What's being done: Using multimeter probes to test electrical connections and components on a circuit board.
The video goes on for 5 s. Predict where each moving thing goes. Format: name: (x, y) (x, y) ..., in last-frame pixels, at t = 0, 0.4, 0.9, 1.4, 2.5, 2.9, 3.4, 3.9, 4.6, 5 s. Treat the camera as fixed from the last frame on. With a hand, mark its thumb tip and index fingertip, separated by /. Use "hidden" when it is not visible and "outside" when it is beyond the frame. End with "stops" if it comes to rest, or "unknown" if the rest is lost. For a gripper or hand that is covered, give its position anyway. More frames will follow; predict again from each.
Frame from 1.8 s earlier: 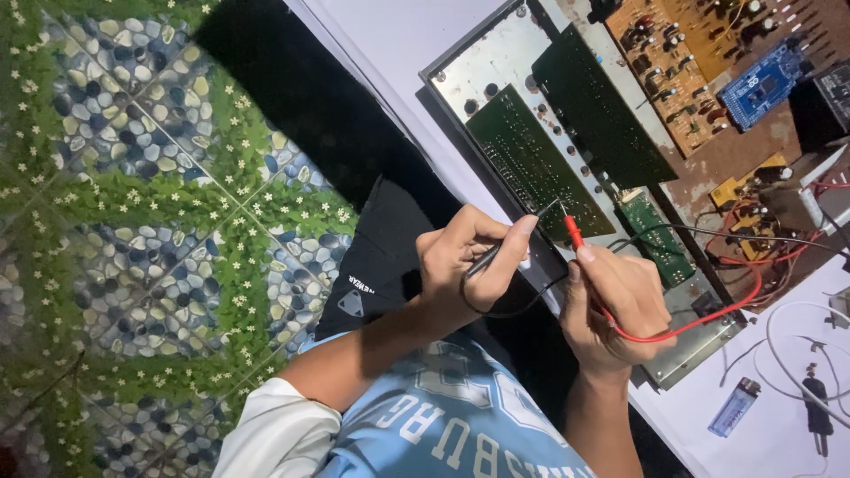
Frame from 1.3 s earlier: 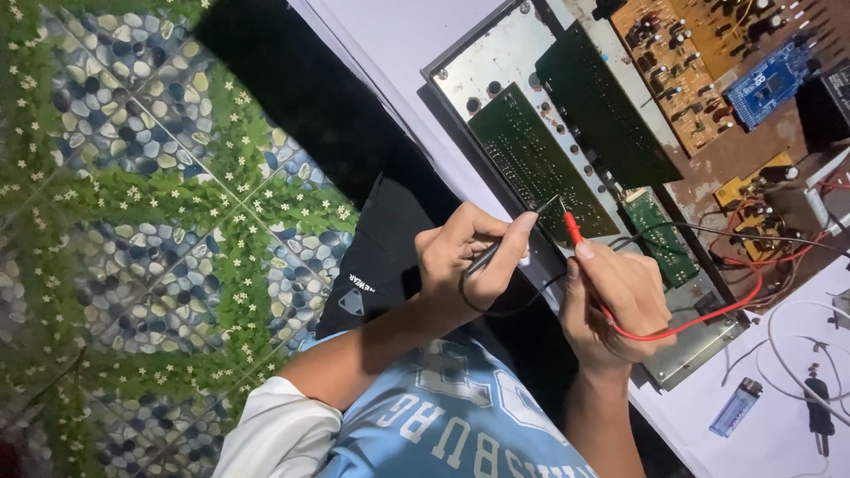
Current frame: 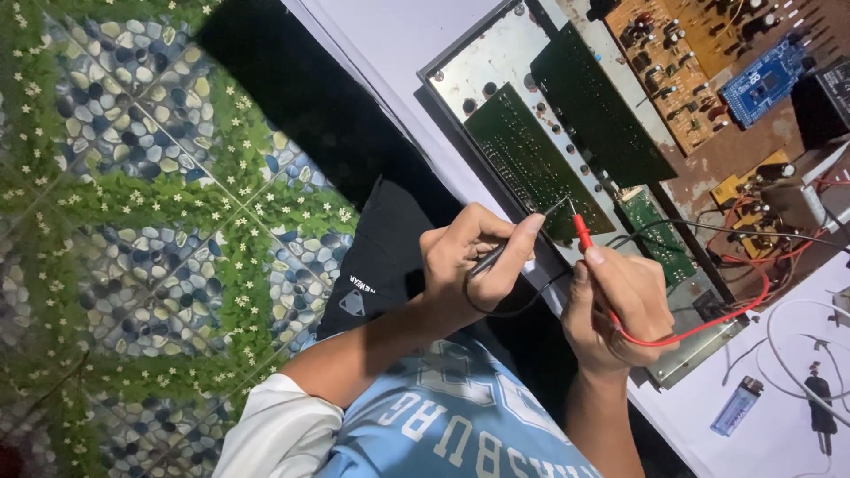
red multimeter probe: (584, 238) (585, 238) (587, 239) (586, 238) (586, 236) (586, 233) (586, 231) (584, 228) (577, 229) (559, 223)
black multimeter probe: (497, 252) (498, 252) (496, 252) (495, 250) (492, 247) (496, 247) (495, 246) (491, 243) (480, 239) (472, 238)
left hand: (544, 219)/(527, 242) (544, 218)/(529, 241) (542, 219)/(524, 243) (538, 215)/(522, 237) (539, 213)/(521, 236) (542, 213)/(525, 236) (537, 211)/(523, 232) (534, 208)/(521, 232) (524, 203)/(507, 226) (511, 203)/(496, 225)
right hand: (578, 257)/(583, 254) (579, 258)/(583, 255) (579, 259)/(585, 257) (579, 258)/(586, 256) (579, 257)/(585, 254) (579, 253)/(585, 251) (580, 254)/(584, 250) (577, 250)/(581, 244) (571, 249)/(575, 247) (553, 243)/(555, 241)

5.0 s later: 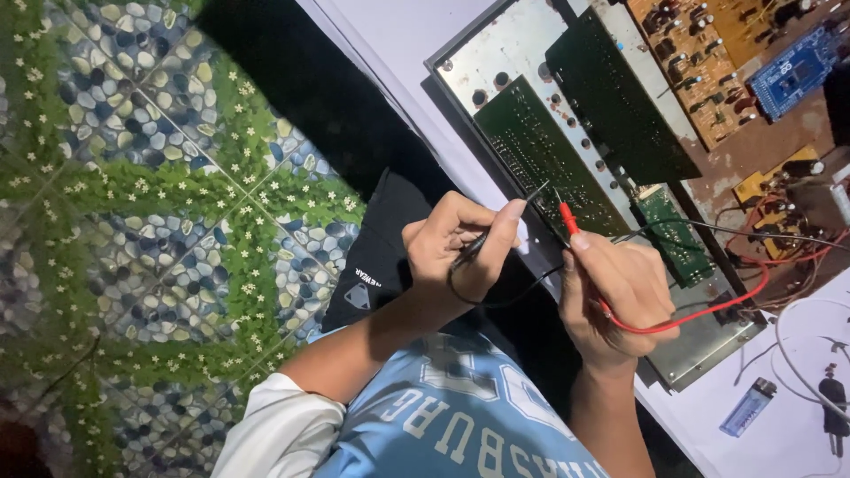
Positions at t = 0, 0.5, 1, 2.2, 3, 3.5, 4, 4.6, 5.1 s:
red multimeter probe: (571, 224) (567, 232) (569, 227) (564, 223) (564, 221) (558, 217) stops
black multimeter probe: (479, 240) (478, 244) (482, 243) (476, 240) (472, 234) (473, 235) (470, 233) stops
left hand: (522, 204)/(505, 227) (517, 209)/(503, 234) (524, 204)/(510, 232) (520, 205)/(501, 229) (514, 199)/(496, 218) (516, 201)/(497, 225) (513, 199)/(494, 220) stops
right hand: (564, 245)/(567, 243) (563, 252)/(564, 248) (563, 248)/(565, 242) (562, 244)/(561, 237) (562, 243)/(559, 235) (555, 241)/(557, 232) (555, 242)/(557, 234) (553, 239)/(553, 227) (552, 240)/(551, 228)

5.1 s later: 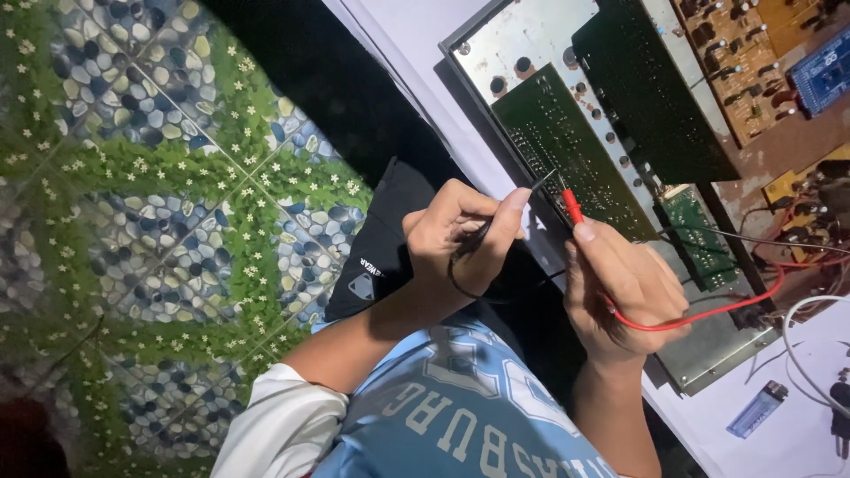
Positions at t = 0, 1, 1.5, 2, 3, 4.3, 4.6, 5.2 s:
red multimeter probe: (575, 212) (571, 206) (567, 200) (565, 197) (562, 191) (558, 187) (558, 188) (549, 186)
black multimeter probe: (483, 230) (480, 225) (475, 220) (475, 220) (472, 213) (466, 207) (468, 208) (457, 202)
left hand: (532, 195)/(512, 218) (526, 188)/(508, 212) (519, 182)/(500, 203) (520, 183)/(502, 200) (515, 176)/(498, 195) (508, 170)/(494, 188) (508, 171)/(494, 192) (492, 166)/(478, 195)
right hand: (571, 243)/(571, 230) (568, 232)/(567, 224) (562, 224)/(560, 222) (561, 223)/(560, 218) (558, 214)/(553, 210) (554, 210)/(550, 206) (557, 215)/(553, 208) (566, 210)/(565, 195)

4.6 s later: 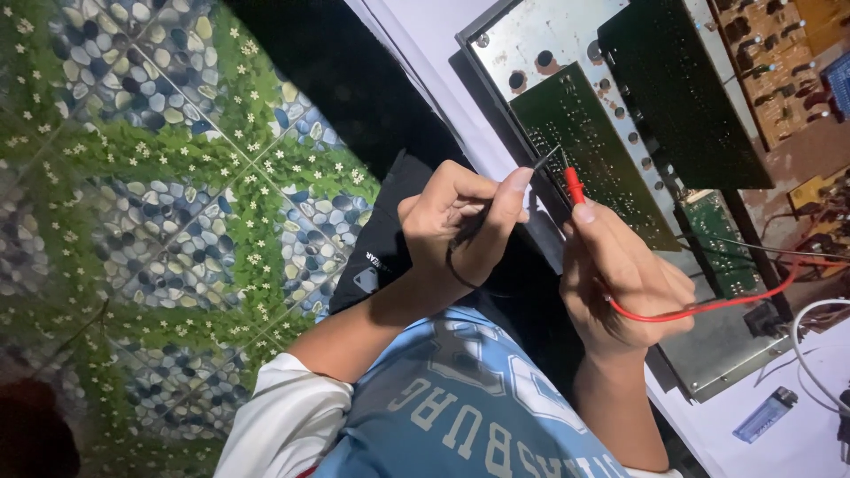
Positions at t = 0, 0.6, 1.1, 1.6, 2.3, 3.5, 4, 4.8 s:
red multimeter probe: (578, 193) (568, 190) (569, 183) (569, 182) (562, 175) (567, 173) (568, 177) (575, 182)
black multimeter probe: (483, 214) (472, 207) (477, 207) (477, 206) (469, 197) (474, 195) (475, 198) (479, 202)
left hand: (528, 177)/(511, 197) (511, 171)/(494, 200) (513, 170)/(497, 200) (512, 169)/(498, 201) (504, 154)/(487, 191) (510, 156)/(496, 189) (512, 160)/(495, 188) (517, 167)/(506, 194)
right hand: (575, 220)/(572, 214) (584, 215)/(585, 201) (570, 213)/(576, 201) (573, 208)/(575, 197) (568, 202)/(565, 195) (570, 203)/(572, 195) (572, 206)/(576, 199) (579, 209)/(583, 202)

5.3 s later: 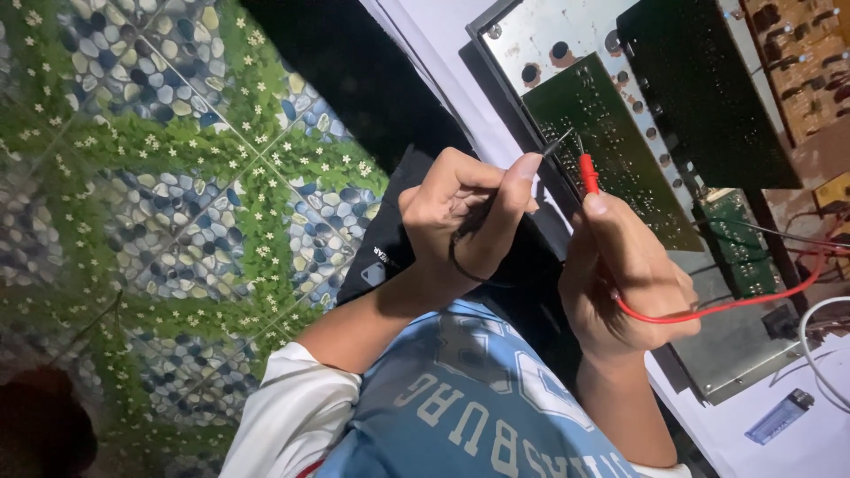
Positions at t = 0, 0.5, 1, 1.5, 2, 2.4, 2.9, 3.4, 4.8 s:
red multimeter probe: (591, 183) (601, 179) (598, 180) (607, 190) (606, 190) (606, 191) (607, 193) (613, 205) (624, 197)
black multimeter probe: (487, 204) (494, 205) (496, 206) (506, 214) (504, 213) (503, 214) (501, 215) (507, 218) (510, 220)
left hand: (528, 166)/(519, 197) (538, 166)/(522, 194) (540, 165)/(524, 193) (551, 172)/(540, 206) (547, 171)/(534, 203) (545, 175)/(535, 206) (546, 175)/(534, 210) (551, 181)/(540, 219) (557, 179)/(539, 217)
right hand: (594, 212)/(600, 206) (603, 213)/(606, 202) (601, 214)/(606, 203) (609, 222)/(615, 212) (609, 218)/(615, 212) (608, 221)/(615, 211) (608, 227)/(614, 213) (614, 250)/(624, 223) (624, 239)/(635, 224)

